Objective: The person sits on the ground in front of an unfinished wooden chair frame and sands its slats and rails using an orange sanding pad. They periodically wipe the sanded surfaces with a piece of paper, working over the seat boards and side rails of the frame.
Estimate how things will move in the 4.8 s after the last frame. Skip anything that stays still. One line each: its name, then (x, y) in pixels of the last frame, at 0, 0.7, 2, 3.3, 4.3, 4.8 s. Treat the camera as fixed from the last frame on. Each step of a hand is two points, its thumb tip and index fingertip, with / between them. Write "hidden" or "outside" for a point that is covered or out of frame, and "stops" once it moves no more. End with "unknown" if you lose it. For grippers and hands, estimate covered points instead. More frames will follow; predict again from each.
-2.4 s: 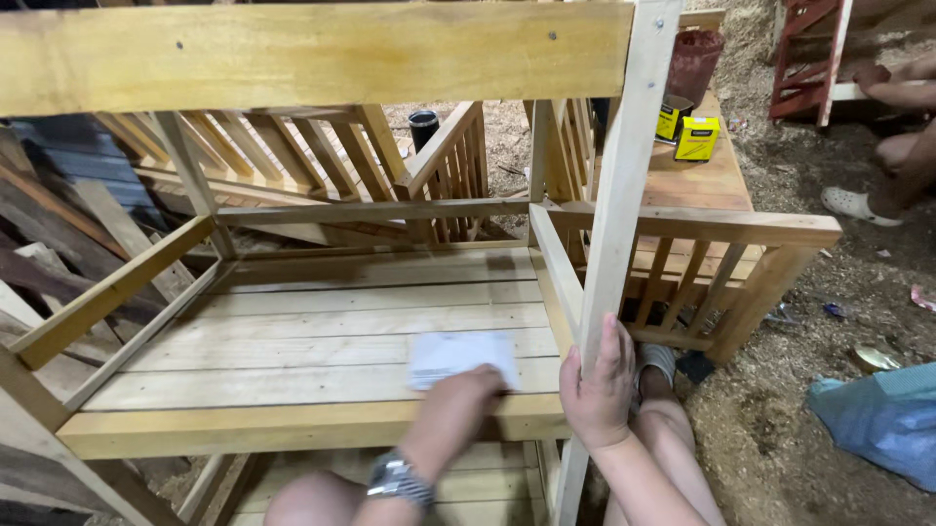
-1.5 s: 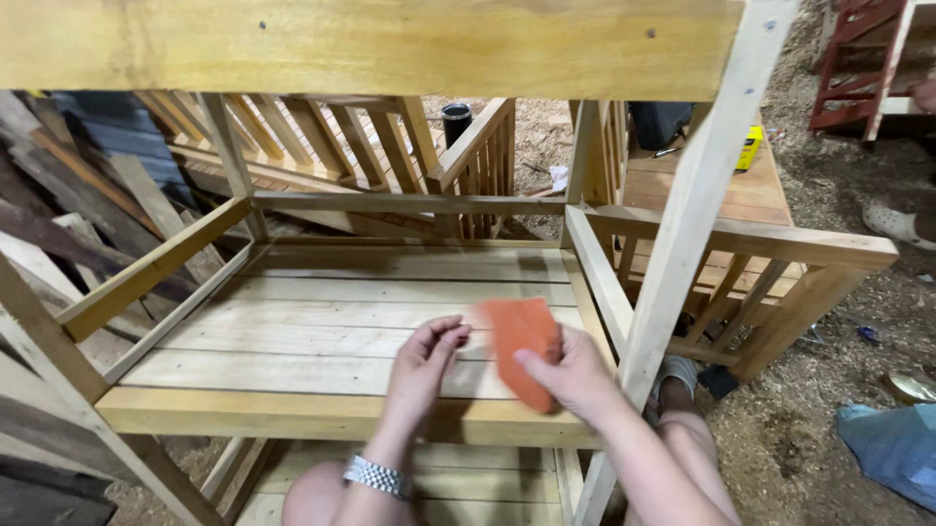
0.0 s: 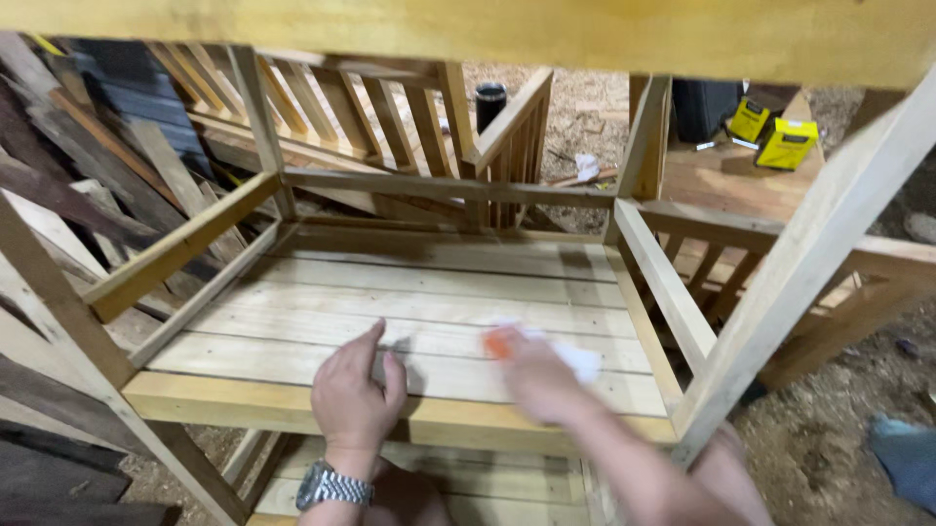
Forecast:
orange sandpaper sheet with white backing: (541, 355) (618, 360) (510, 330) (558, 332) (528, 329) (531, 329)
left hand: (389, 351)/(383, 324) (386, 351)/(377, 325) (409, 360)/(392, 345) (400, 355)/(391, 349) stops
right hand: (513, 371)/(504, 346) (572, 346)/(571, 323) (465, 319)/(478, 282) (519, 314)/(528, 310) (489, 327)/(498, 296) (491, 321)/(508, 293)

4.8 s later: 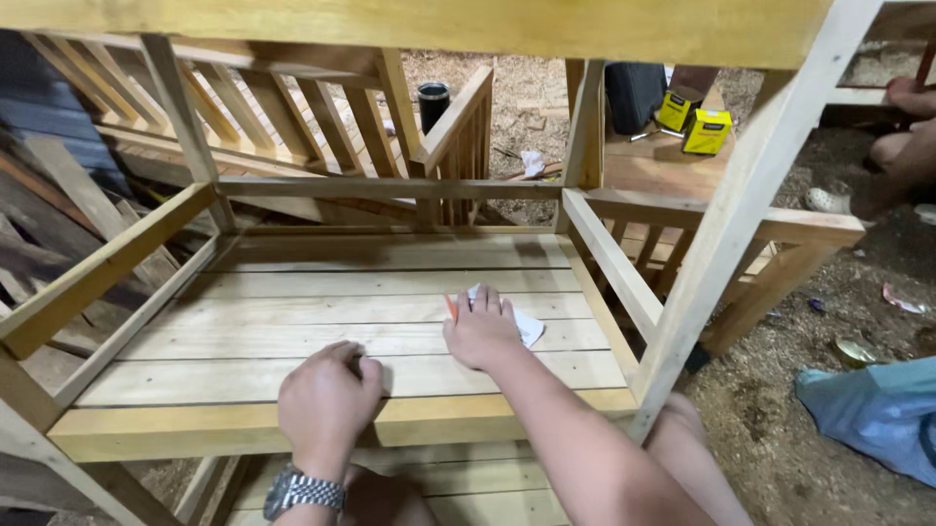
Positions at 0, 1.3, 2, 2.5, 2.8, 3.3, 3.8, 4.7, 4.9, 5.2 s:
orange sandpaper sheet with white backing: (493, 317) (550, 319) (587, 315) (546, 339) (501, 337) (526, 316) (512, 344) (325, 345) (358, 350) (291, 347)
left hand: (364, 356)/(357, 350) (370, 359)/(361, 349) (365, 355)/(359, 348) (366, 356)/(361, 349) (365, 352)/(358, 346) (291, 369)/(226, 373) (224, 410)/(242, 403) (234, 382)/(215, 350) (173, 377)/(132, 359) (162, 394)/(92, 433)
right hand: (454, 313)/(468, 284) (510, 317)/(513, 297) (541, 302)/(556, 270) (510, 334)/(507, 327) (463, 348)/(461, 339) (481, 306)/(484, 300) (465, 356)/(465, 315) (283, 387)/(271, 346) (325, 397)/(302, 357) (247, 392)/(229, 359)

